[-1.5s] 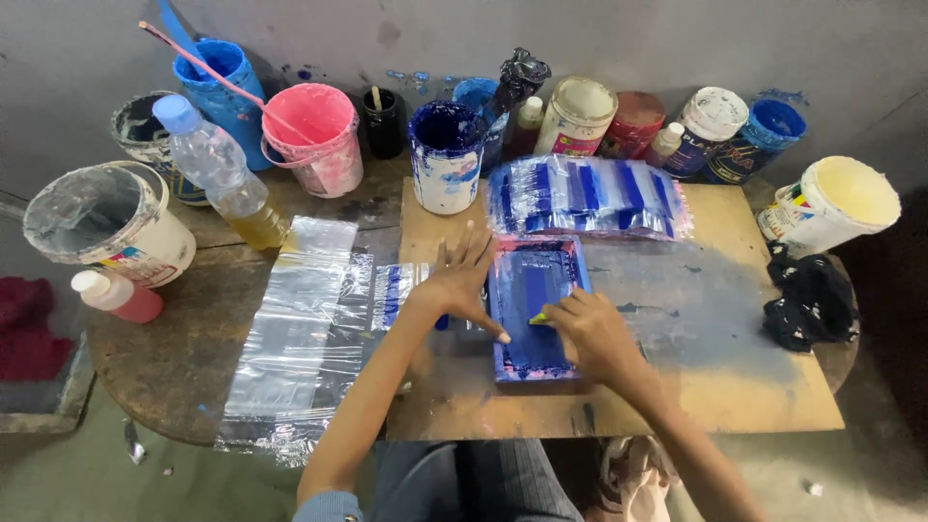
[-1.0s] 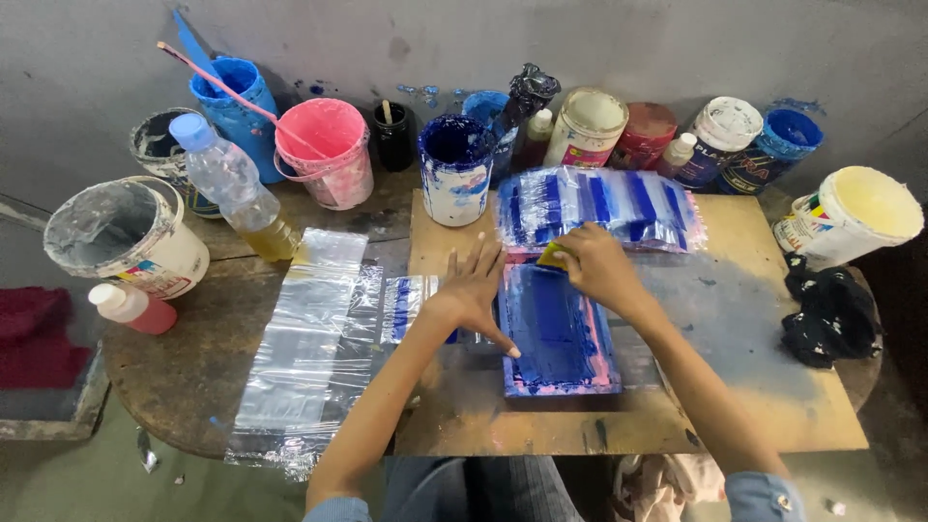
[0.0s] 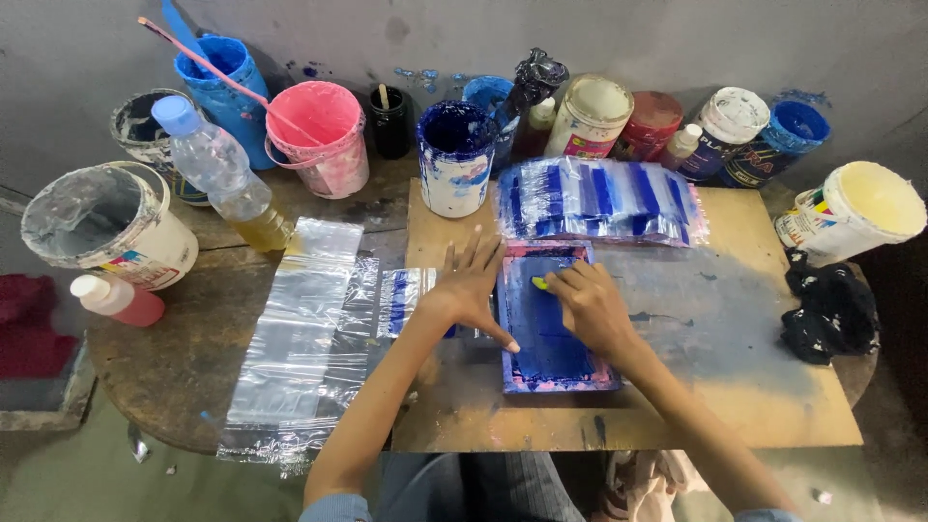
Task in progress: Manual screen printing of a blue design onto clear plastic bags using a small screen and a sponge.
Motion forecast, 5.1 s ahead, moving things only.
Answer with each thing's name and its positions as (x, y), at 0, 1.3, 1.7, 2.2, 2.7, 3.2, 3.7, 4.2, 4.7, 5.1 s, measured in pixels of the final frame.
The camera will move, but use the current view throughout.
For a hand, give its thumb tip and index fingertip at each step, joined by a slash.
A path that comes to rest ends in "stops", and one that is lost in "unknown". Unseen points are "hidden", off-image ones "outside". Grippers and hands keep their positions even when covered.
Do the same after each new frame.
yellow sponge: (542, 283) (566, 325) (588, 253) (586, 262) stops
left hand: (521, 353)/(502, 248) (520, 351)/(504, 246) (521, 351)/(504, 246) (522, 352)/(503, 246) (517, 339)/(502, 236) (414, 258)/(410, 248) (381, 282)/(384, 267) (379, 300)/(380, 254) stops
right hand: (555, 280)/(548, 286) (566, 330)/(562, 319) (598, 250)/(598, 228) (588, 257)/(596, 240) (590, 255)/(605, 238) (597, 278)/(611, 245) (593, 296)/(592, 254) stops

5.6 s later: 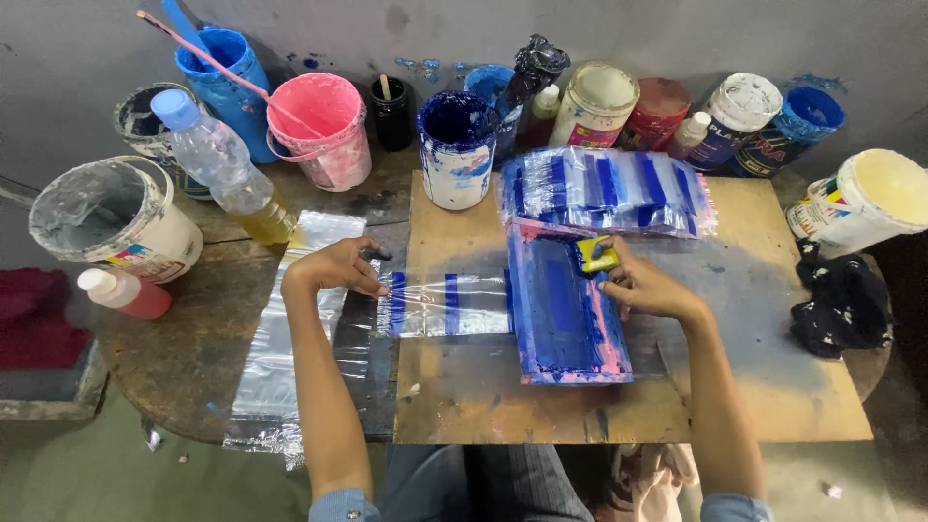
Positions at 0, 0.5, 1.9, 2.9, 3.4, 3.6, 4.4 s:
blue screen printing frame: (568, 303) (614, 308) (743, 332) stops
yellow sponge: (597, 254) (640, 255) (782, 280) stops
clear plastic bag with blue stripes: (483, 303) (481, 301) (503, 295) (498, 283) (516, 272) (542, 263) (644, 189)
left hand: (381, 295)/(382, 253) (376, 291)/(382, 261) (428, 267)/(426, 265) (417, 246)/(428, 242) (424, 236)/(431, 234) (435, 237)/(447, 223) (547, 186)/(540, 169)
right hand: (607, 285)/(600, 251) (648, 291)/(645, 247) (729, 303)/(733, 273) (560, 268)/(554, 275) (635, 278)/(599, 255) (663, 252)/(644, 237) (771, 159)/(762, 155)

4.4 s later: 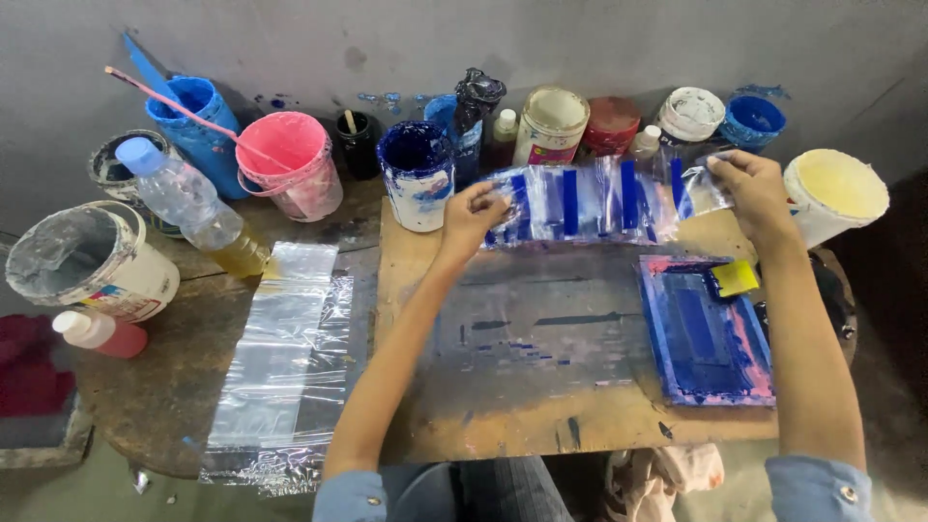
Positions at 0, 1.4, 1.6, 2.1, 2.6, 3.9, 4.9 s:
clear plastic bag with blue stripes: (597, 200) (588, 196) (588, 196) (571, 203) stops
left hand: (505, 202)/(499, 187) (502, 185)/(496, 157) (495, 185)/(499, 157) (479, 212)/(494, 191) (309, 275)/(300, 252) (317, 288)/(272, 266) (311, 292)/(284, 279)
right hand: (714, 164)/(706, 161) (679, 174)/(679, 172) (681, 180)/(678, 175) (694, 179)/(697, 166) (620, 260)/(611, 236) (527, 292)/(520, 285) (525, 294)/(519, 291)

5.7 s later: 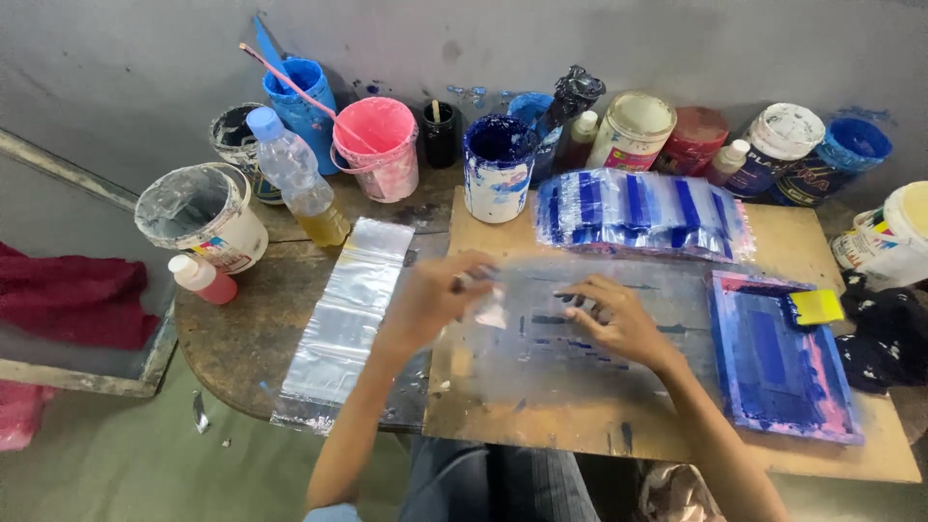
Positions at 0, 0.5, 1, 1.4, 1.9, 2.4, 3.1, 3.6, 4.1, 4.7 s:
clear unprinted plastic bag: (457, 326) (516, 332) (585, 300) (604, 297) (600, 313) (599, 317) (611, 314) (613, 318) (603, 314) (604, 317)
left hand: (490, 290)/(497, 271) (592, 328)/(603, 244) (524, 332)/(531, 306) (490, 304)/(479, 294) (505, 323)/(514, 274) (501, 316)/(511, 268) (539, 342)/(555, 304) (539, 341)/(553, 305) (577, 332)/(595, 299) (663, 372)/(678, 326)
right hand: (565, 307)/(559, 297) (586, 296)/(584, 299) (669, 255)/(660, 255) (746, 253)/(745, 254) (714, 297)/(725, 290) (711, 312)/(723, 303) (562, 343)/(558, 304) (614, 356)/(630, 315) (844, 406)/(858, 407) (861, 417)/(875, 409)

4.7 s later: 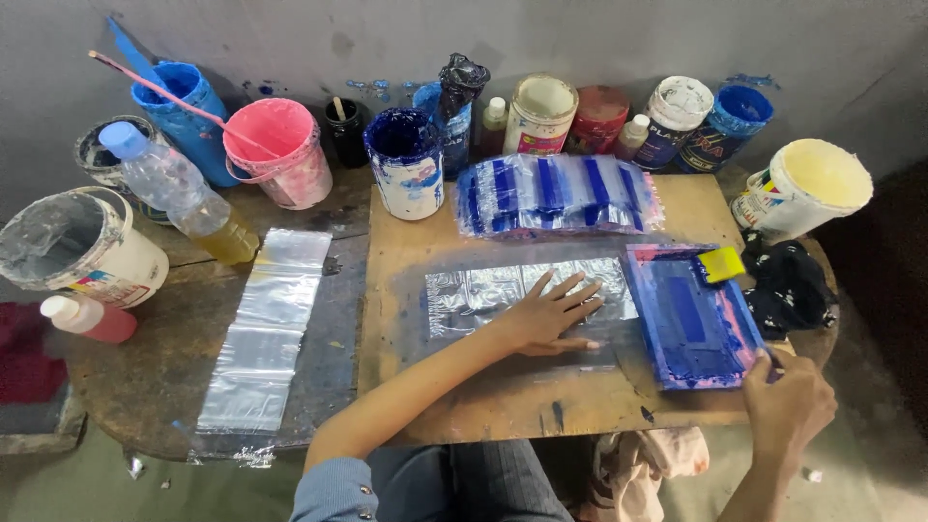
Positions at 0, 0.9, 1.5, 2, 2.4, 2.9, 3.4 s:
blue screen printing frame: (695, 316) (691, 298) (688, 292) (687, 291) (683, 289) (688, 288) (672, 310)
left hand: (588, 346)/(599, 298) (529, 340)/(536, 294) (520, 351)/(532, 305) (518, 348)/(535, 305) (460, 303)/(473, 287) (416, 249)/(412, 243) (439, 197)/(346, 147)
right hand: (766, 360)/(777, 350) (767, 345)/(770, 337) (760, 339)/(765, 331) (758, 337)/(766, 331) (754, 337)/(762, 328) (752, 332)/(760, 330) (615, 289)/(622, 265)

